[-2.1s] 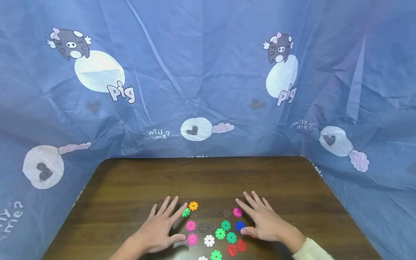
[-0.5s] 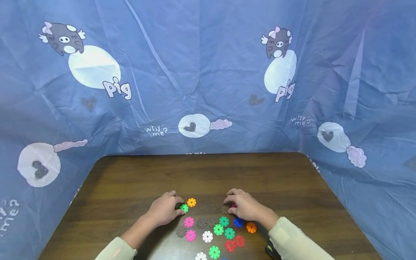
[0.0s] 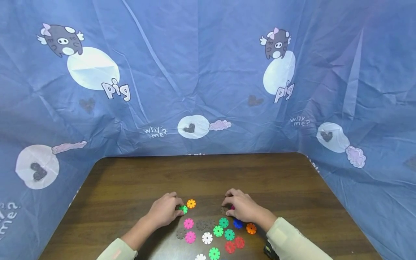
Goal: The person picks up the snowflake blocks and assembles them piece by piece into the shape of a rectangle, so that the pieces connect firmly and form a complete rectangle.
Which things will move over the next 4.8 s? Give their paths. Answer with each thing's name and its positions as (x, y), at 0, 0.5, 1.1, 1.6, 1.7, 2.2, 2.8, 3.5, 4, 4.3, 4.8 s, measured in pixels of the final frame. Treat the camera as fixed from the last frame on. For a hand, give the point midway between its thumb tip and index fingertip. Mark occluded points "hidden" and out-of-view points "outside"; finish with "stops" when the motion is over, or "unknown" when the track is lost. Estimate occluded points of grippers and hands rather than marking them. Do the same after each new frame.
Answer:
light green snowflake block: (184, 210) (182, 214) (187, 211) (199, 208) (200, 207) (201, 205) stops
brown snowflake block: (224, 210) (224, 210) (224, 207) (216, 204) (215, 204) (212, 202) stops
left hand: (183, 207) (181, 208) (186, 205) (197, 202) (198, 201) (200, 199) (202, 199) (203, 201) (201, 202) stops
right hand: (221, 206) (222, 205) (220, 204) (214, 201) (213, 200) (211, 199) (209, 202) stops

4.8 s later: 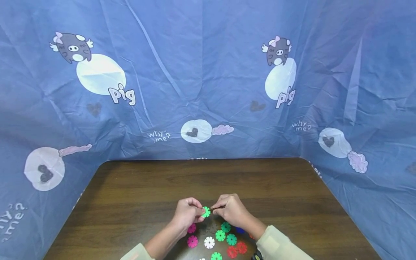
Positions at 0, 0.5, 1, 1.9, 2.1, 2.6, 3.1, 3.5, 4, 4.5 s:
light green snowflake block: (205, 212) (206, 214) (208, 214) (210, 221) (209, 222) (209, 221) (209, 221) (210, 220) (210, 222) (212, 225)
teal snowflake block: (226, 227) (226, 227) (226, 227) (226, 227) (226, 227) (226, 227) (225, 225) (223, 218) (215, 207) (213, 205)
left hand: (202, 206) (202, 207) (205, 207) (213, 211) (212, 211) (211, 210) (211, 210) (210, 209) (211, 211) (213, 213)
right hand: (209, 206) (209, 207) (209, 205) (207, 208) (208, 206) (222, 220) (224, 221) (221, 212) (213, 202) (212, 200)

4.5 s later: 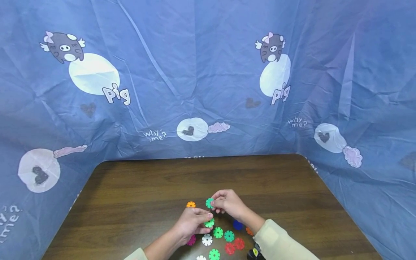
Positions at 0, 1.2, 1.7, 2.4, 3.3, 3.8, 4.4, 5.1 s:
teal snowflake block: (210, 203) (208, 206) (209, 207) (205, 207) (208, 209) (210, 211) (212, 213) (212, 214)
pink snowflake block: hidden hidden hidden (234, 210) (219, 205) (214, 203) (213, 204) (213, 206)
right hand: (209, 198) (207, 199) (207, 200) (231, 203) (217, 200) (213, 198) (211, 200) (210, 201)

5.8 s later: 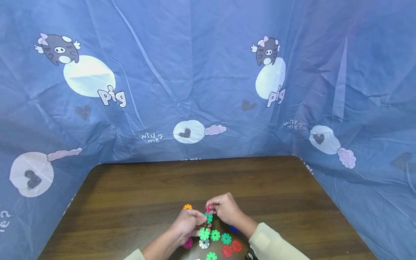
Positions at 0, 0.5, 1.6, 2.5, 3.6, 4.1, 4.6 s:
pink snowflake block: (208, 209) (205, 204) (203, 203) (206, 204) (208, 208) stops
blue snowflake block: (234, 229) (234, 229) (219, 203) (208, 196) (208, 199) stops
right hand: (206, 203) (213, 201) (218, 199) (206, 191) (204, 193) stops

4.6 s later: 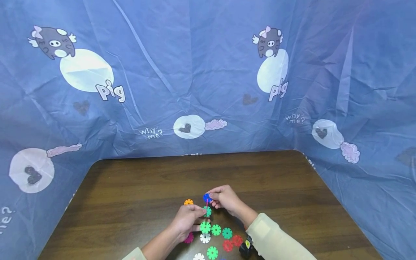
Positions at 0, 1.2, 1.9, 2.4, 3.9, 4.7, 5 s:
light green snowflake block: (205, 227) (202, 236) (201, 235) (203, 237) (204, 244) stops
brown snowflake block: (206, 220) (203, 228) (200, 225) (202, 228) (205, 235) stops
teal snowflake block: (207, 212) (203, 218) (199, 217) (201, 219) (205, 225) (205, 227) (206, 228)
pink snowflake block: (207, 204) (204, 210) (199, 209) (201, 211) (207, 216) stops
blue snowflake block: (208, 198) (205, 204) (199, 202) (201, 204) (207, 209) stops
light green snowflake block: (216, 230) (216, 230) (215, 230) (217, 228) (209, 200) (208, 202) (207, 204)
left hand: (206, 207) (204, 201) (199, 200) (200, 202) (207, 206) stops
right hand: (205, 192) (203, 197) (212, 225) (213, 223) (207, 196) (206, 199) (205, 199)

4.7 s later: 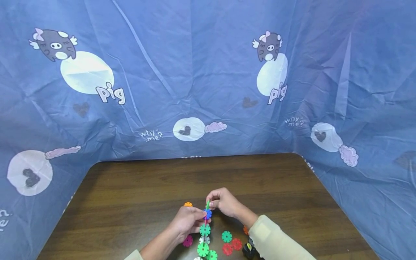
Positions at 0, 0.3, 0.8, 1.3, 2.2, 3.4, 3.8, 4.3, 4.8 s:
light green snowflake block: (208, 205) (207, 207) (201, 201) (200, 202) (206, 206) (207, 207) (206, 207) (207, 208) (209, 210)
gray snowflake block: hidden hidden (210, 224) (212, 213) (207, 198) (207, 199) stops
right hand: (206, 202) (205, 202) (206, 217) (209, 206) (206, 193) (206, 194) (206, 194) (206, 194) (208, 196)

